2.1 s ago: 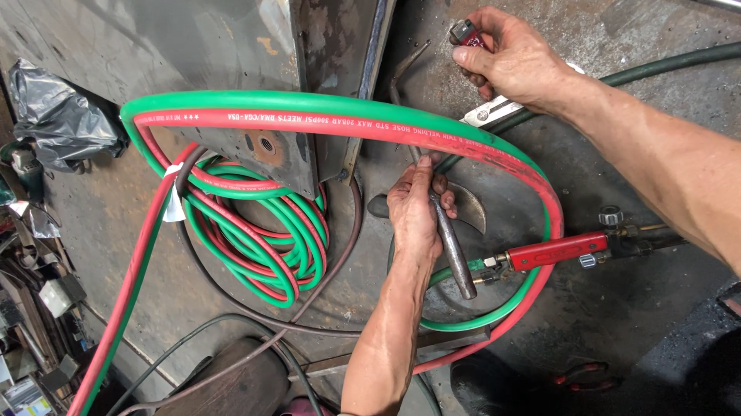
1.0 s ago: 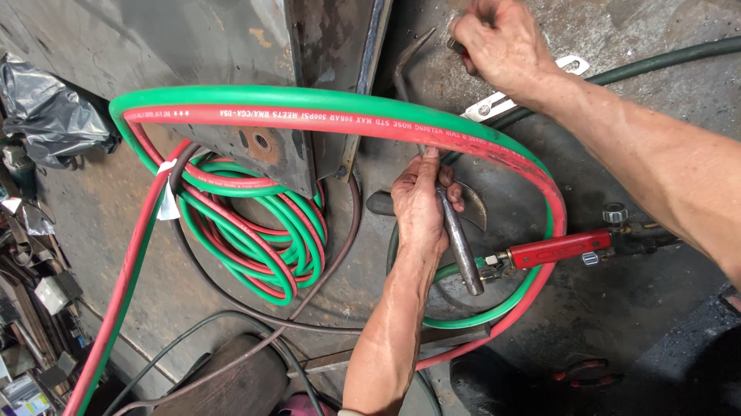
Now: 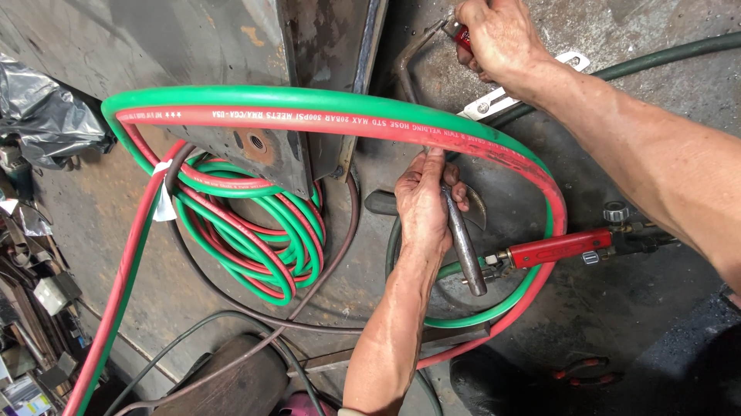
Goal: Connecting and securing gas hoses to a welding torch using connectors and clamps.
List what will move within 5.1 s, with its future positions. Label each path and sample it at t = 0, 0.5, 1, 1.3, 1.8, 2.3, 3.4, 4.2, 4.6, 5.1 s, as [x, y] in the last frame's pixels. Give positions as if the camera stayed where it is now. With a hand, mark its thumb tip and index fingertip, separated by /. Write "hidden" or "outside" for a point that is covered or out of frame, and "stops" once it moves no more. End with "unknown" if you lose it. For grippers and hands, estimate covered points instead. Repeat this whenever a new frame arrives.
right hand: [467, 7]/[463, 30] [468, 5]/[464, 34] [469, 2]/[464, 32] [468, 5]/[464, 30] [471, 5]/[465, 26] outside/[467, 28] [473, 5]/[468, 22] [455, 12]/[473, 21] [468, 5]/[470, 15] [476, 1]/[471, 13]

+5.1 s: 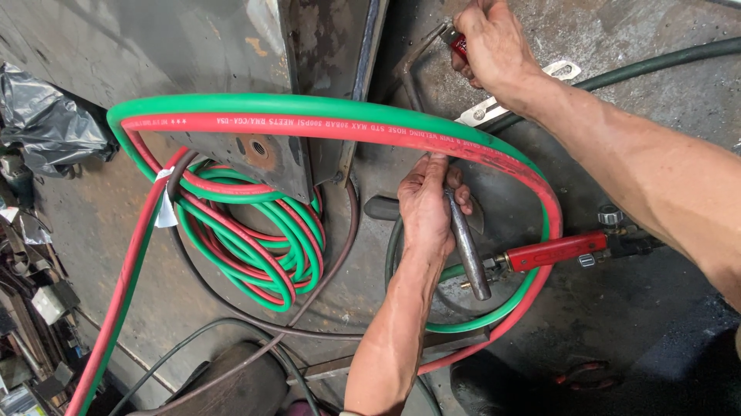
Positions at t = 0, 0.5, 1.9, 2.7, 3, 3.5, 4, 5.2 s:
red cigarette lighter: [457, 43] [456, 44] [454, 42] [454, 44] [456, 43] [499, 73] hidden hidden
steel chipping hammer: [447, 194] [446, 195] [447, 192] [449, 194] [449, 195] [421, 260] [432, 389] outside
left hand: [440, 149]/[452, 155] [439, 150]/[449, 159] [441, 146]/[451, 157] [444, 147]/[453, 157] [441, 147]/[454, 157] [416, 231]/[436, 233] [427, 392]/[458, 401] outside
right hand: [468, 13]/[464, 24] [468, 14]/[464, 25] [465, 15]/[462, 26] [465, 13]/[461, 28] [465, 13]/[460, 28] [581, 82]/[574, 75] [460, 362]/[412, 293] [453, 395]/[431, 368]

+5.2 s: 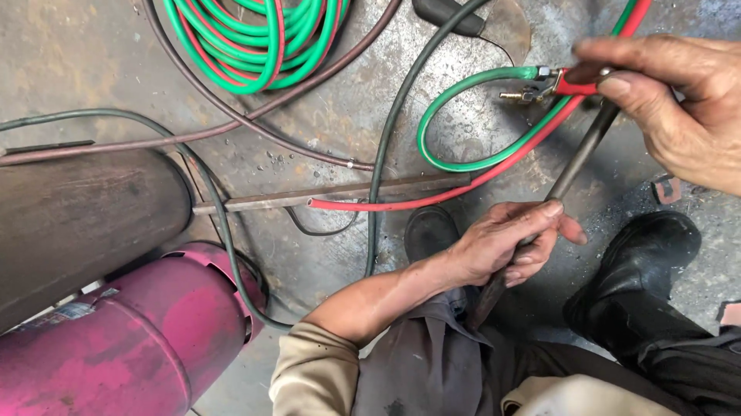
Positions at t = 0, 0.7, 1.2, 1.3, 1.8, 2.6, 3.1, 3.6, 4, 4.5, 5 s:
steel chipping hammer: [556, 196] [553, 194] [552, 195] [545, 193] [555, 169] [609, 206] [593, 211] [488, 194] [544, 207] [487, 194] [570, 228]
red and green twin gas hose: [469, 187] [469, 187] [469, 187] [469, 187] [507, 167] [474, 186] [466, 205] [516, 142] [466, 202] [516, 143] [468, 207]
left hand: [550, 207]/[577, 240] [539, 202]/[575, 246] [368, 216]/[375, 216] [337, 218]/[337, 209] [427, 216]/[441, 192] [462, 259]/[474, 245] [502, 311]/[484, 301] [461, 175]/[450, 161] [490, 329]/[485, 322] [453, 173]/[447, 169] [506, 311]/[475, 302]
right hand: [603, 75]/[588, 44] [607, 125]/[587, 95] [550, 160]/[554, 175] [544, 151]/[549, 179] [513, 174]/[517, 162] [552, 270]/[535, 250] [539, 286]/[534, 262] [475, 169]/[484, 197] [506, 294]/[519, 266] [451, 156]/[456, 176] [529, 306]/[524, 270]

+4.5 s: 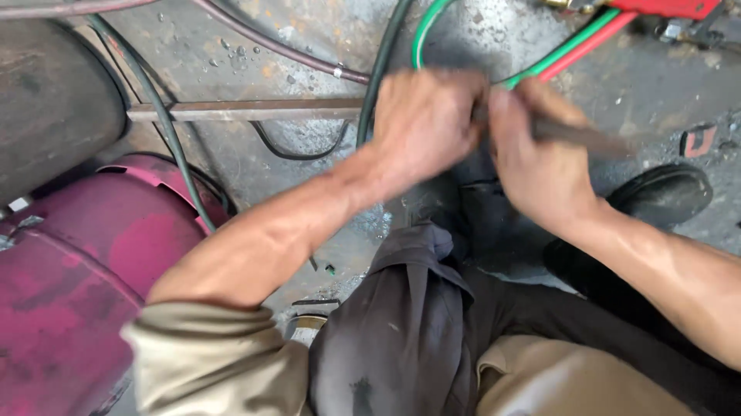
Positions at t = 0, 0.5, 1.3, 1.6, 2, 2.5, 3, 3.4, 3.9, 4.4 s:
steel chipping hammer: [527, 156] [634, 224] [505, 166] [594, 181] [638, 172] [543, 151] [549, 156] [579, 178] [575, 202] [564, 199]
red and green twin gas hose: [550, 73] [473, 145] [536, 83] [478, 123] [473, 136] [507, 104] [576, 57] [516, 107] [486, 126] [464, 132]
left hand: [482, 116]/[475, 110] [519, 296]/[480, 275] [479, 110]/[476, 101] [501, 222]/[483, 207] [534, 318]/[511, 302] [476, 148]/[471, 149] [503, 101]/[490, 82] [503, 146]/[496, 109] [475, 156]/[474, 129] [476, 169]/[469, 152]
right hand: [491, 98]/[489, 125] [559, 308]/[557, 261] [513, 84]/[506, 143] [534, 185]/[564, 207] [563, 298]/[555, 266] [493, 126]/[496, 142] [556, 49]/[540, 118] [575, 68]/[570, 149] [539, 93]/[544, 171] [500, 138]/[508, 167]

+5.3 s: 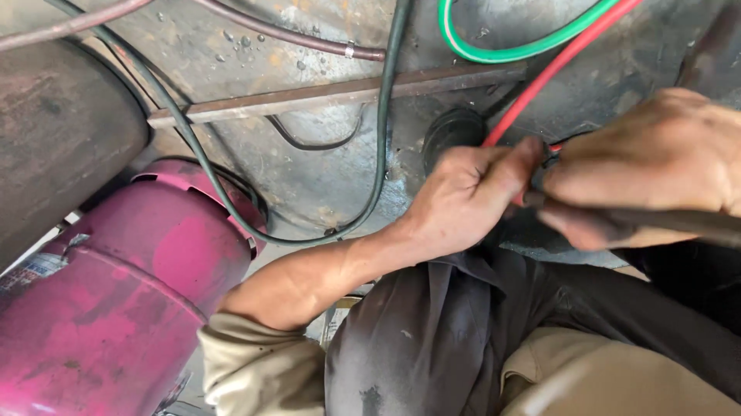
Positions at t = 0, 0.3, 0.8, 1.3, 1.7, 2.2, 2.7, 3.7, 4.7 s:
steel chipping hammer: [660, 173] [613, 158] [647, 137] [697, 125] [701, 122] [706, 139] [711, 152] [652, 179] outside
red and green twin gas hose: [509, 118] [541, 76] [596, 62] [568, 81] [590, 77] [587, 78] [575, 93] [553, 95] [503, 154]
left hand: [534, 162]/[532, 198] [524, 95]/[508, 127] [554, 70]/[545, 83] [549, 140]/[552, 106] [565, 143]/[569, 104] [573, 146]/[572, 110] [620, 190]/[619, 144] [552, 181]/[545, 181] [623, 327]/[606, 300]
right hand: [567, 228]/[561, 213] [558, 135]/[554, 168] [634, 48]/[616, 116] [641, 85]/[629, 130] [616, 128]/[632, 105] [638, 133]/[656, 117] [730, 113]/[657, 147] [563, 183]/[586, 135] [626, 336]/[548, 267]

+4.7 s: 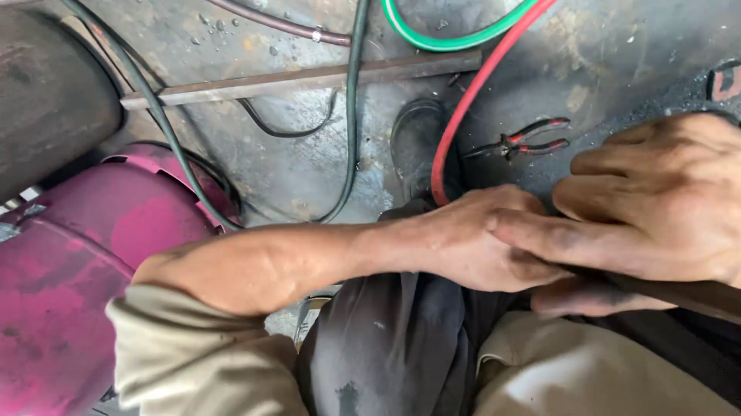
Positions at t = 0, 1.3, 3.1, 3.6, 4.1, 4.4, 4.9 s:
steel chipping hammer: [660, 260] [659, 209] hidden hidden [670, 86] [646, 58] [557, 58]
red and green twin gas hose: [452, 129] [448, 116] [450, 92] [430, 93] [479, 80] [485, 92] [501, 70]
left hand: [555, 289]/[544, 270] [551, 205]/[529, 198] [371, 113]/[411, 152] [418, 147]/[425, 128] [436, 150]/[442, 118] [413, 93]/[419, 65] [449, 16]/outside
right hand: [554, 294]/[481, 225] [641, 165]/[610, 192] unknown

